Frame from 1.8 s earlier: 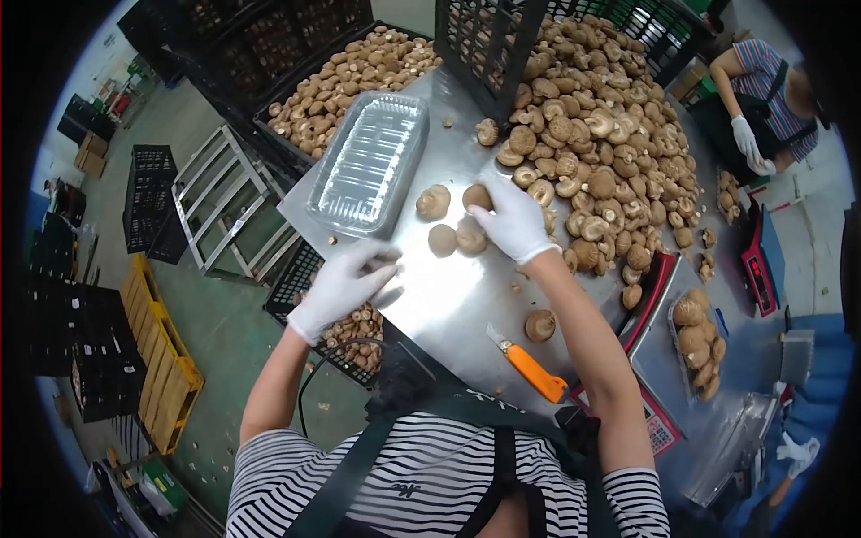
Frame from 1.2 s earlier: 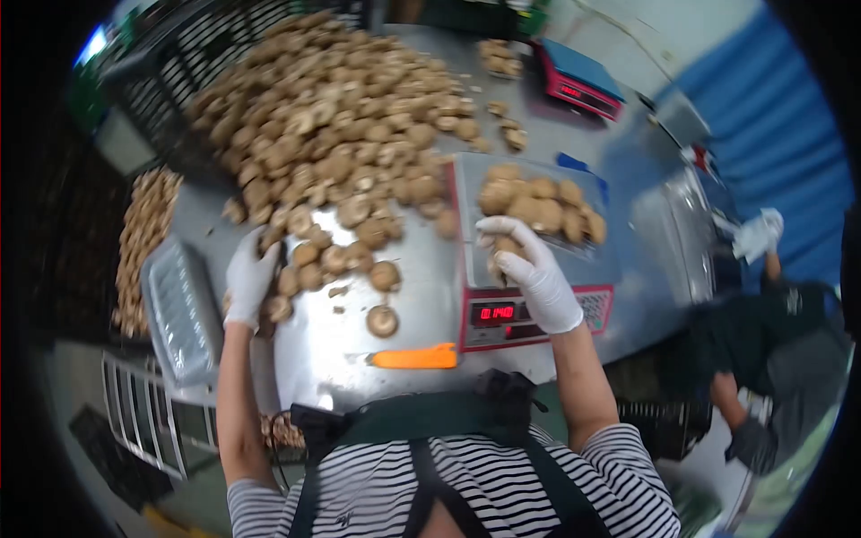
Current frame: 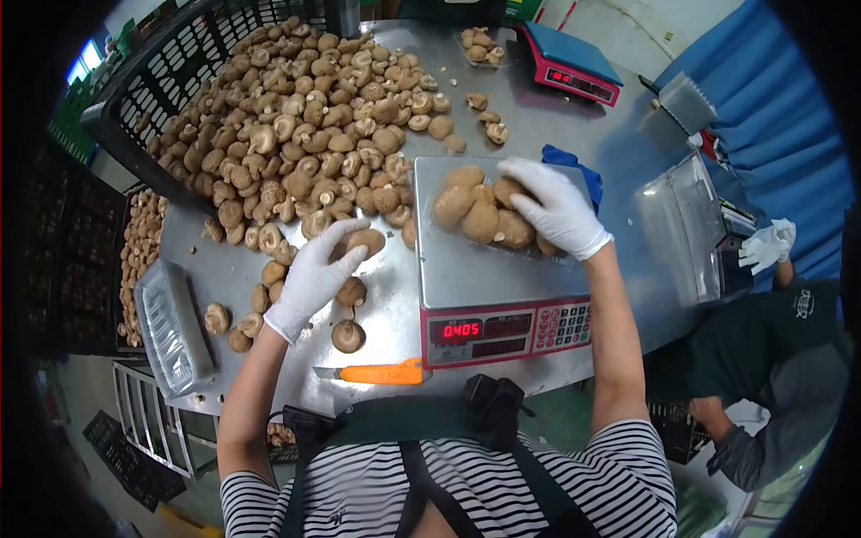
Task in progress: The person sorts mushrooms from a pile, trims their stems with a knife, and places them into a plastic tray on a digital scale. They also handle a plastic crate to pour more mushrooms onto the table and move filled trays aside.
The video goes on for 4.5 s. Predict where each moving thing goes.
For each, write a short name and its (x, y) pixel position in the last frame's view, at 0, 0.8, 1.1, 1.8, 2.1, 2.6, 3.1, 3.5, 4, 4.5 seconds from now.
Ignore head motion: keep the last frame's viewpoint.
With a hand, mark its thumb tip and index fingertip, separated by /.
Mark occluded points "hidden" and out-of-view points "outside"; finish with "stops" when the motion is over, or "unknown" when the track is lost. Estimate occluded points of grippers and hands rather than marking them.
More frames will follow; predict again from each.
smooth tan mushroom: (361, 243) (390, 242) (475, 258) hidden hidden hidden hidden hidden hidden hidden
left hand: (365, 250)/(365, 225) (388, 241)/(397, 222) (474, 259)/(469, 235) (530, 277)/(553, 228) (524, 279)/(552, 234) (520, 281)/(554, 234) (424, 198)/(426, 168) (417, 217)/(417, 197) (414, 204)/(415, 203) (373, 200)/(372, 198)
right hand: (519, 194)/(509, 165) (553, 230)/(552, 200) (474, 289)/(485, 223) (567, 227)/(580, 189) (562, 232)/(573, 191) (560, 233)/(570, 188) (623, 247)/(621, 232) (617, 252)/(612, 243) (601, 243)/(594, 243) (626, 253)/(618, 249)

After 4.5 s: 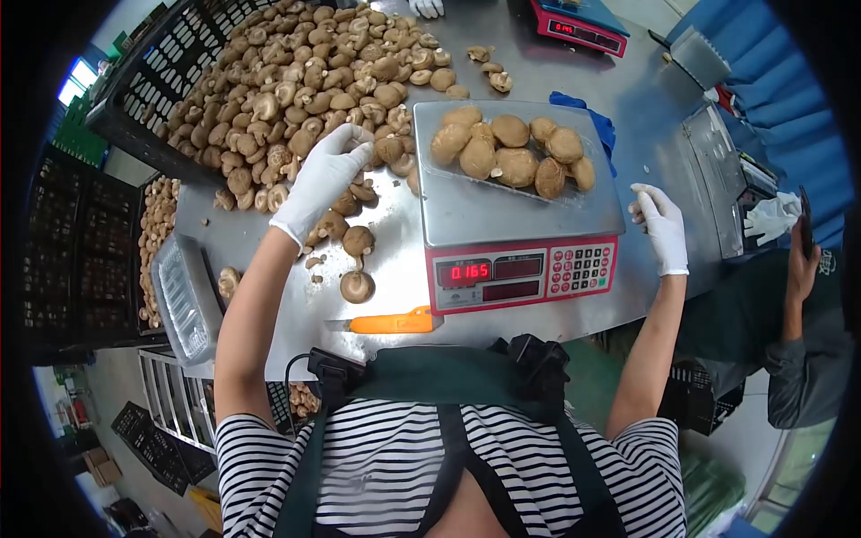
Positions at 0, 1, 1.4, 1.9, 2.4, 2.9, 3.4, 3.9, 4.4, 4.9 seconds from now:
clear plastic tray filled with mushrooms: (511, 153) (540, 155) (663, 199) (655, 228) (639, 134) stops
empty clear plastic tray: (184, 299) (184, 299) (184, 299) (184, 299) (184, 299) (177, 304) (177, 299) (234, 171) (520, 157) (531, 157)
left hand: (371, 144)/(371, 144) (454, 143)/(457, 141) (621, 154)/(616, 149) (626, 181)/(621, 178) (290, 165)/(284, 152) (188, 291)/(190, 294) (184, 287)/(187, 290) (227, 262)/(219, 260) (320, 143)/(310, 111) (331, 238)/(325, 195)
right hand: (640, 192)/(631, 189) (619, 198)/(624, 201) (695, 261)/(697, 263) (676, 280)/(675, 281) (661, 197)/(656, 198) (611, 139)/(605, 136) (507, 127)/(498, 117) (344, 224)/(305, 185) (531, 199)/(533, 185) (332, 141)/(328, 105)

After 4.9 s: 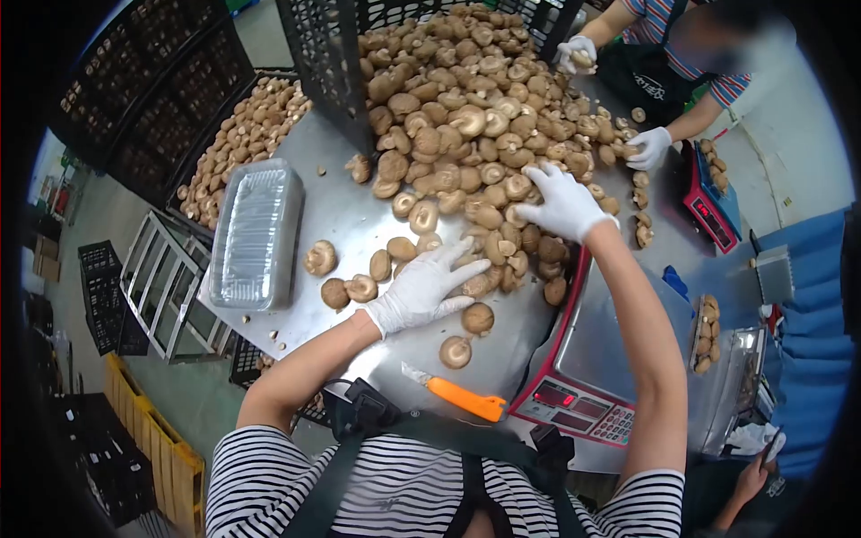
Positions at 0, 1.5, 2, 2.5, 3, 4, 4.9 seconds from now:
brown mushroom: hidden (382, 320) (291, 355) hidden hidden hidden hidden
pale tan mushroom: hidden hidden hidden (519, 290) (521, 313) (521, 313) hidden
left hand: (470, 301)/(489, 260) (386, 315)/(404, 305) (309, 365)/(310, 339) (447, 331)/(454, 297) (301, 377)/(299, 347) (432, 280)/(446, 243) (280, 389)/(278, 365)
right hand: (521, 213)/(531, 173) (434, 274)/(438, 248) (459, 189)/(456, 168) (513, 317)/(522, 296) (384, 336)/(381, 303) (558, 228)/(561, 211) (468, 254)/(466, 215)

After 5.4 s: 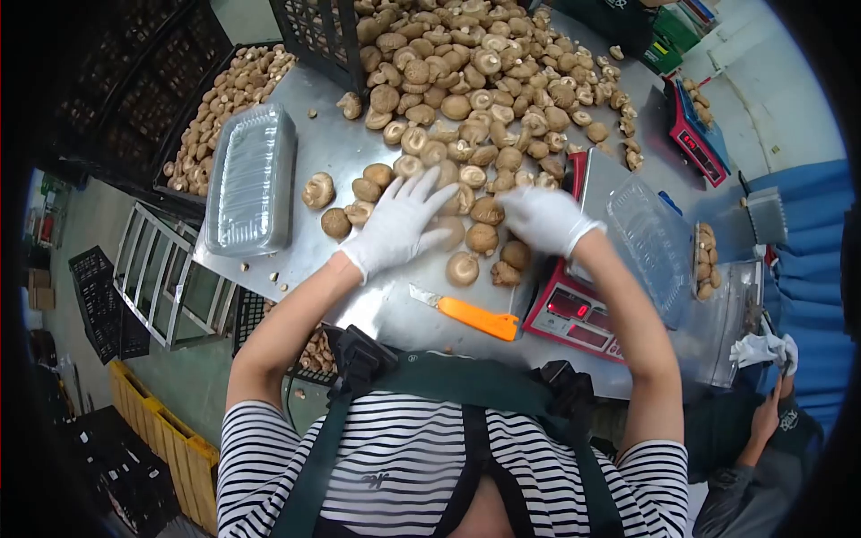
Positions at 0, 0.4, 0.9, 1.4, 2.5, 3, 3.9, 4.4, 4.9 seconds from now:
left hand: (442, 232)/(451, 182) (425, 237)/(425, 191) (384, 173)/(369, 139) (362, 118)/(335, 101) (400, 124)/(381, 105) (393, 131)/(379, 110) (459, 127)/(469, 117) (463, 127)/(466, 105) (436, 150)/(442, 137)
right hand: (511, 218)/(505, 198) (502, 184)/(495, 157) (497, 206)/(492, 182) (491, 147)/(497, 124) (470, 140)/(476, 114) (468, 120)/(470, 106) (514, 189)/(510, 173) (522, 214)/(520, 197) (518, 215)/(514, 198)

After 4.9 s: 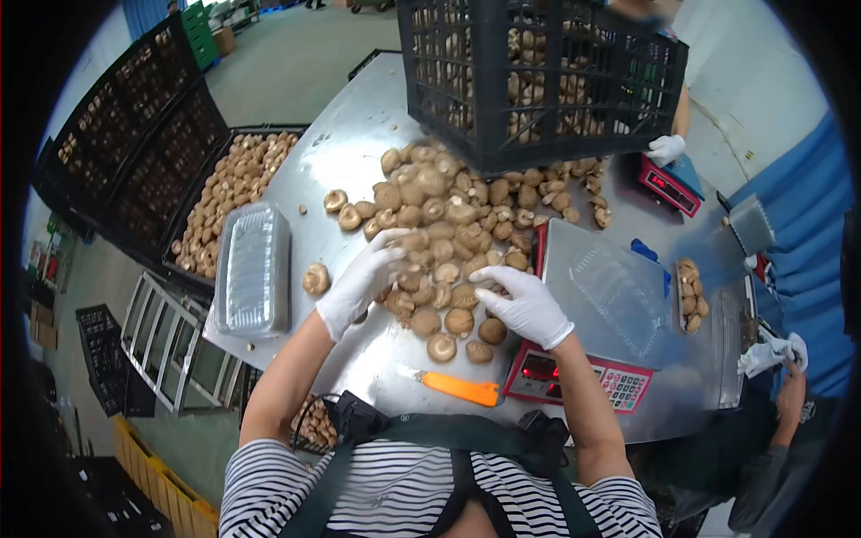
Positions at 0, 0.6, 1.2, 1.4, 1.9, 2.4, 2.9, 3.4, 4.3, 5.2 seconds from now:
handful of brown mushrooms: hidden hidden hidden hidden hidden hidden hidden (367, 309) (366, 352) hidden
large mushroom with cracked cap: hidden hidden hidden hidden hidden hidden (457, 267) (457, 267) (457, 267) (450, 309)
left hand: (404, 245)/(411, 232) (357, 248)/(375, 244) (285, 413)/(287, 409) (288, 422)/(274, 415) (327, 297)/(328, 277) (404, 256)/(400, 212) (424, 301)/(417, 279) (362, 303)/(367, 296) (356, 333)/(379, 340) (434, 322)/(436, 290)
right hand: (478, 294)/(475, 280) (466, 300)/(465, 284) (420, 232)/(418, 186) (418, 254)/(413, 198) (447, 294)/(444, 265) (463, 295)/(449, 240) (474, 297)/(477, 260) (434, 335)/(434, 308) (422, 337)/(422, 303) (443, 331)/(454, 282)

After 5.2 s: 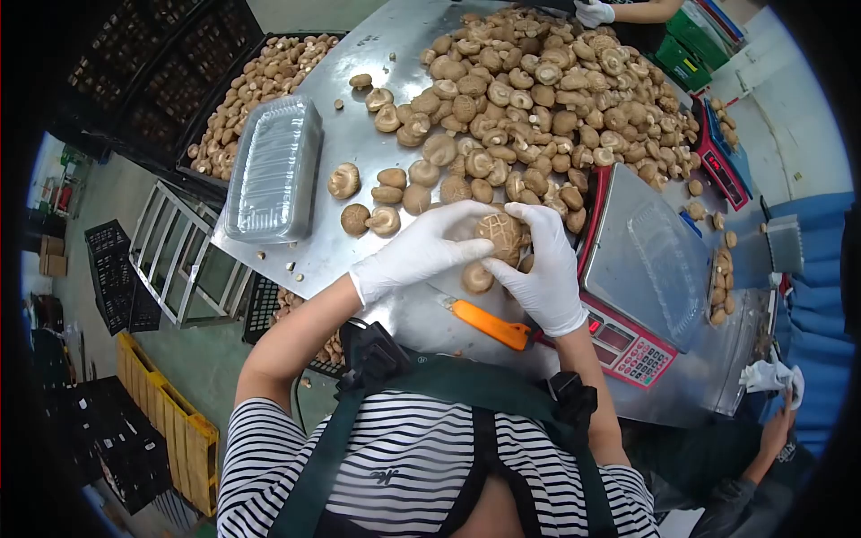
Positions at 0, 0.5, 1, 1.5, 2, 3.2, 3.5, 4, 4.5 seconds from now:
large mushroom with cracked cap: (498, 235) (487, 236) (478, 239) (484, 230) stops
left hand: (486, 247)/(490, 211) (480, 260)/(489, 199) (452, 252)/(447, 195) (404, 219)/(383, 176) (405, 209)/(389, 173) (419, 117)/(403, 96) (422, 132)/(408, 99) (376, 133)/(362, 111) (378, 139)/(366, 106)
right hand: (492, 259)/(516, 205) (495, 262)/(511, 218) (485, 264)/(504, 232) (488, 245)/(501, 212) (492, 242)/(504, 211) (487, 245)/(502, 210) (513, 247)/(529, 205) (683, 139)/(687, 131) (664, 108)/(677, 104)

